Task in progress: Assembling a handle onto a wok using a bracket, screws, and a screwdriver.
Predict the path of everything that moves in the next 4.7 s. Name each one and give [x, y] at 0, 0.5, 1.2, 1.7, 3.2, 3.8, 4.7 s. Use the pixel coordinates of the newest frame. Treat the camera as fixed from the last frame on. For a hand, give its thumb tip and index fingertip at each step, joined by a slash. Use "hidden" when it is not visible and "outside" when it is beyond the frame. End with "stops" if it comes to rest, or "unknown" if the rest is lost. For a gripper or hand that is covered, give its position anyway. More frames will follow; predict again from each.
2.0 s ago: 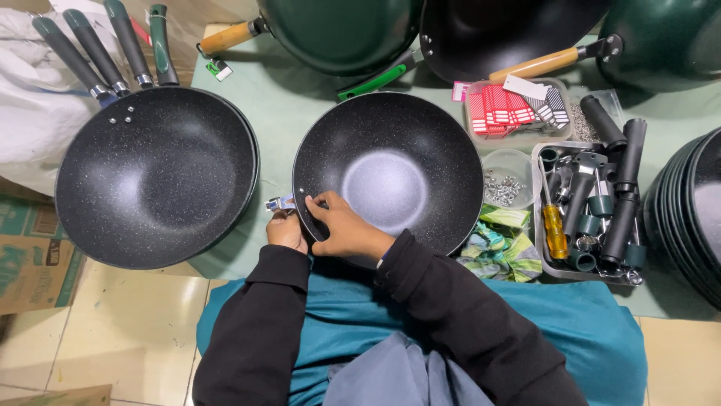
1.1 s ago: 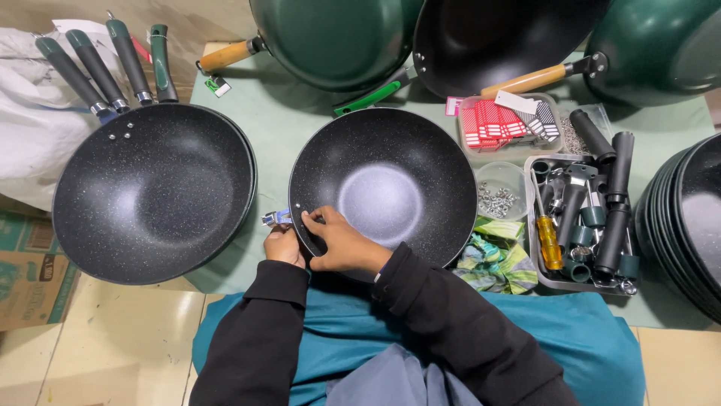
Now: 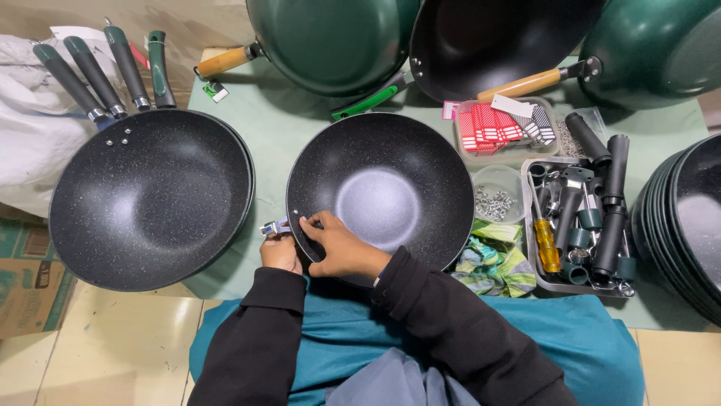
speckled black wok with green exterior: [380, 198] [381, 199] [381, 198] [380, 199] [384, 196] [351, 191] [459, 162]
metal handle bracket: [276, 228] [277, 227] [276, 226] [276, 226] [286, 217] [263, 193] [555, 121]
left hand: [293, 229]/[291, 219] [298, 230]/[291, 221] [301, 229]/[296, 224] [298, 230]/[295, 225] [309, 223]/[307, 224] [277, 199]/[271, 206] [527, 137]/[534, 119]
right hand: [313, 270]/[303, 221] [314, 270]/[304, 222] [314, 270]/[304, 222] [313, 270]/[303, 223] [329, 257]/[310, 216] [325, 250]/[283, 197] [512, 207]/[503, 162]

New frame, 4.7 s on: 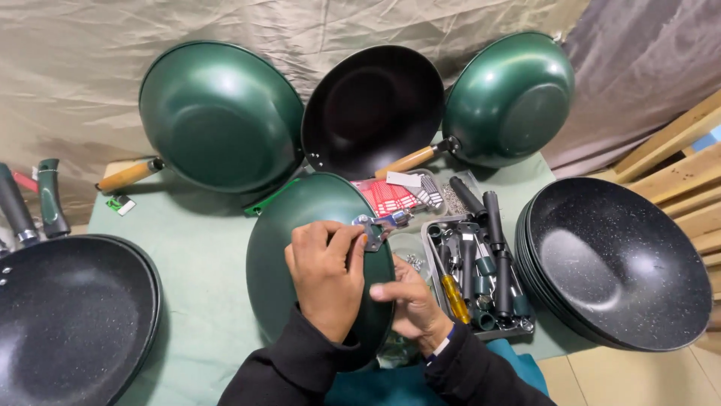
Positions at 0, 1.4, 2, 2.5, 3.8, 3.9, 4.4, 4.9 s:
speckled black wok with green exterior: [319, 268] [329, 266] [332, 268] stops
metal handle bracket: [379, 227] [398, 236] [399, 239] stops
left hand: [363, 242]/[362, 228] [383, 244]/[377, 231] [375, 237]/[381, 238] [385, 242]/[382, 241] [386, 243]/[382, 243] [381, 240]/[383, 241] [387, 242]/[383, 243] [382, 240]/[383, 242]
right hand: [377, 295]/[363, 256] [385, 268]/[383, 261] stops

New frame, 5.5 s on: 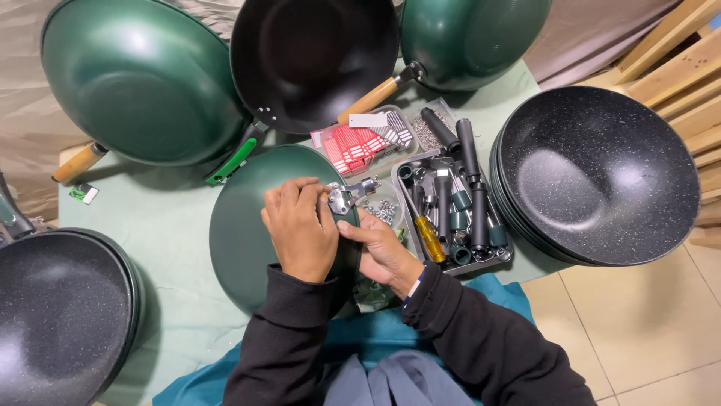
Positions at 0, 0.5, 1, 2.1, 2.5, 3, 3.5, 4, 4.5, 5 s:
speckled black wok with green exterior: [285, 232] [282, 234] [248, 245] [237, 246] [246, 242] [249, 242] [244, 244] [246, 243] [246, 242] [237, 242]
metal handle bracket: [350, 194] [348, 194] [295, 223] [147, 315] [158, 318] [163, 319] [158, 321] [158, 316] [157, 315] [145, 315]
small silver screw: hidden hidden hidden [173, 302] [187, 299] [193, 299] [187, 301] [188, 298] [185, 296] [172, 301]
left hand: [322, 194]/[329, 196] [332, 203]/[327, 203] [279, 230]/[275, 236] [157, 310]/[173, 301] [165, 309]/[180, 300] [175, 310]/[190, 302] [171, 310]/[184, 301] [169, 307]/[184, 298] [176, 303]/[180, 294] [184, 321]/[166, 307]
right hand: [341, 224]/[340, 217] [339, 226]/[338, 218] [293, 290]/[290, 259] [195, 336]/[179, 308] [264, 297]/[238, 290] [383, 208]/[377, 209] [377, 210]/[376, 209] [385, 206]/[381, 207] [380, 208]/[382, 212] [375, 192]/[381, 189]

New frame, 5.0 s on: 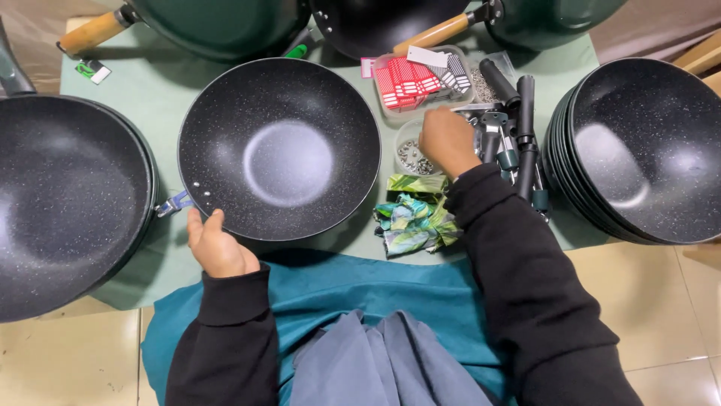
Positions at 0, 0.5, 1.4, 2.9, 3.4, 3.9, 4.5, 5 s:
speckled black wok with green exterior: [279, 150] [263, 148] stops
metal handle bracket: [173, 204] [154, 204] stops
small silver screw: [206, 194] [184, 197] hidden hidden hidden hidden [183, 196] [181, 197]
small silver screw: hidden [309, 155] [209, 188] [183, 199] [187, 203] [185, 204] hidden hidden
small metal nut: hidden [295, 167] [206, 194] hidden hidden hidden hidden hidden
left hand: [216, 217]/[195, 201] [292, 173]/[294, 153] [202, 196]/[203, 187] [181, 211]/[178, 207] [186, 214]/[181, 208] [183, 211]/[184, 209] stops
right hand: [429, 131]/[434, 130] [313, 153]/[315, 150] [212, 191]/[213, 182] [188, 203]/[186, 198] [195, 203]/[189, 201] [208, 247]/[188, 202] [217, 241]/[190, 205] [216, 242]/[188, 206]

